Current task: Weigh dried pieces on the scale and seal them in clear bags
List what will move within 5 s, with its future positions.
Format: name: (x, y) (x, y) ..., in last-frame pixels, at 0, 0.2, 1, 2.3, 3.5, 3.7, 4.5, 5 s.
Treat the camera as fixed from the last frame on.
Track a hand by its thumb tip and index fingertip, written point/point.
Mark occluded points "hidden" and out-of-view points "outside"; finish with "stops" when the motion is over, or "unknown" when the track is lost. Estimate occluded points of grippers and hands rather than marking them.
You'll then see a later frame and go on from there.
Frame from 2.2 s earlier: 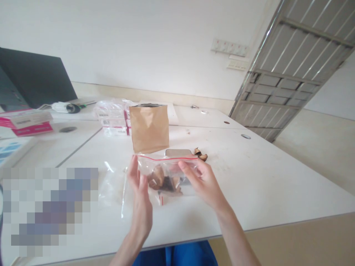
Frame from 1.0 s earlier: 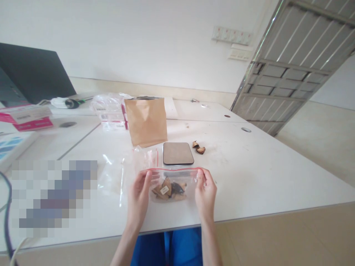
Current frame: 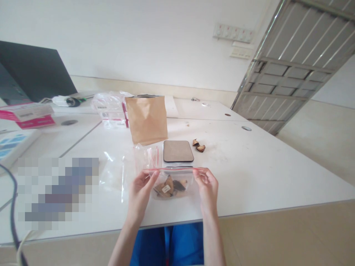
clear zip bag of dried pieces: (172, 184) (173, 184) (172, 188) (174, 189) (174, 194) (175, 193) (177, 193) (180, 192)
left hand: (160, 171)/(158, 175) (157, 171)/(161, 169) (159, 172)/(161, 174) (161, 177)/(163, 179) (165, 181)/(166, 181) (168, 181)/(167, 182) (176, 181)/(174, 184) (174, 178)/(174, 183)
right hand: (194, 168)/(195, 172) (193, 168)/(192, 166) (185, 175)/(183, 175) (190, 173)/(185, 174) (178, 182)/(175, 181) (179, 179)/(179, 182) (181, 179)/(178, 179) (182, 177)/(180, 179)

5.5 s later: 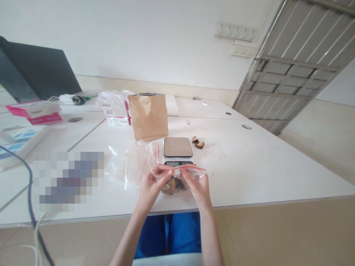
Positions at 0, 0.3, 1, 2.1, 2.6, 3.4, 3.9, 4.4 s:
clear zip bag of dried pieces: (177, 182) (174, 180) (172, 180) (175, 179) (174, 181) (228, 166) (221, 152) (217, 146)
left hand: (173, 170)/(172, 171) (166, 167)/(166, 169) (164, 169)/(164, 171) (169, 171)/(168, 172) (167, 166)/(168, 175) (147, 110)/(151, 100) (141, 99)/(146, 99) (150, 110)/(150, 107)
right hand: (181, 168)/(179, 170) (181, 168)/(179, 169) (179, 169)/(178, 171) (175, 171)/(173, 170) (180, 167)/(175, 172) (231, 146)/(243, 145) (217, 161)/(215, 152) (192, 141)/(189, 140)

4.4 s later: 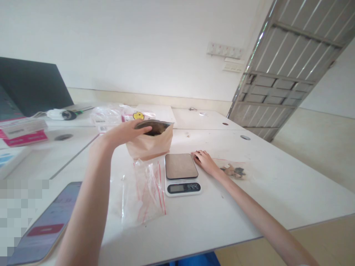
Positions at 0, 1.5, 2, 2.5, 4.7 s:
brown paper pouch: (150, 140) (167, 156) (164, 157) hidden hidden
left hand: (152, 128)/(150, 124) (155, 160)/(159, 168) (152, 156)/(157, 162) unknown

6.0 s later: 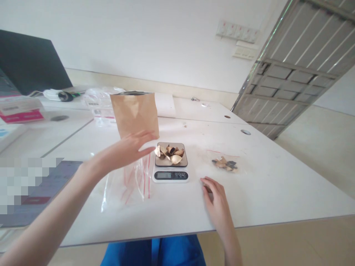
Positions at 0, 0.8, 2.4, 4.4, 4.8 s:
brown paper pouch: (136, 116) (136, 116) (136, 116) (151, 137) (148, 135)
dark dried peel piece: hidden (210, 176) (202, 159) hidden hidden
left hand: (157, 146)/(160, 138) (142, 184)/(142, 166) (132, 167)/(137, 167) (139, 132)/(136, 137) unknown
right hand: (205, 187)/(200, 180) (210, 181)/(206, 170) (204, 159)/(200, 159) (162, 143)/(147, 143) (150, 144)/(143, 146)

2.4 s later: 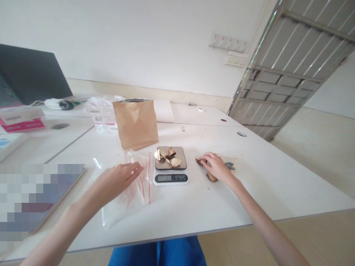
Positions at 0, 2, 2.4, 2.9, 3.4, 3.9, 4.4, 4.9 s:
brown paper pouch: (136, 124) (150, 141) (148, 140) (144, 138) (140, 136) (136, 124) (134, 123) (134, 123)
dark dried peel piece: (200, 161) hidden hidden hidden hidden (196, 161) (191, 163) (191, 163)
left hand: (133, 170)/(138, 171) (139, 136)/(137, 141) unknown
right hand: (202, 161)/(199, 161) (161, 146)/(148, 146) (150, 147)/(143, 149) (146, 146)/(142, 148) (150, 133)/(140, 136) (200, 158)/(196, 157) (197, 176)/(190, 177) (148, 181)/(144, 177)

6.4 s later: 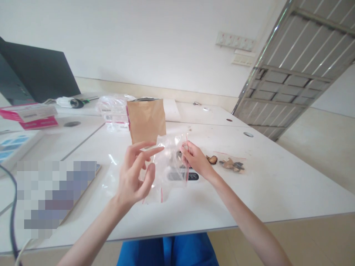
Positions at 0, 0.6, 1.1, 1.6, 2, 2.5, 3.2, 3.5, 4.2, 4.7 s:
clear zip bag with red strip: (172, 159) (164, 158) (158, 158) (161, 159) (162, 159) (163, 160) (161, 156) (163, 159) (162, 164) (161, 169)
handful of dried peel pieces: (184, 158) (184, 158) (185, 156) (193, 144) (174, 134) (165, 155) (160, 154) (161, 156) (161, 160) (160, 163)
bunch of pale and dark dried peel pieces: (173, 153) (173, 153) (173, 153) (173, 153) (173, 153) (173, 153) (178, 152) (183, 138) (167, 147) (165, 150)
left hand: (153, 161)/(162, 150) (164, 163)/(162, 147) (160, 165)/(154, 146) (165, 166)/(157, 147) (164, 163)/(159, 145) (165, 163)/(159, 147) (162, 161)/(152, 145) (164, 163)/(156, 147) (165, 163)/(158, 148) (164, 163)/(159, 145)
right hand: (178, 148)/(178, 150) (186, 145)/(182, 145) (182, 162)/(183, 152) (187, 147)/(186, 147) (168, 139)/(170, 142) (171, 140)/(173, 144) (171, 157)/(173, 150) (175, 141)/(175, 136) (164, 148)/(165, 133) (162, 152)/(159, 142)

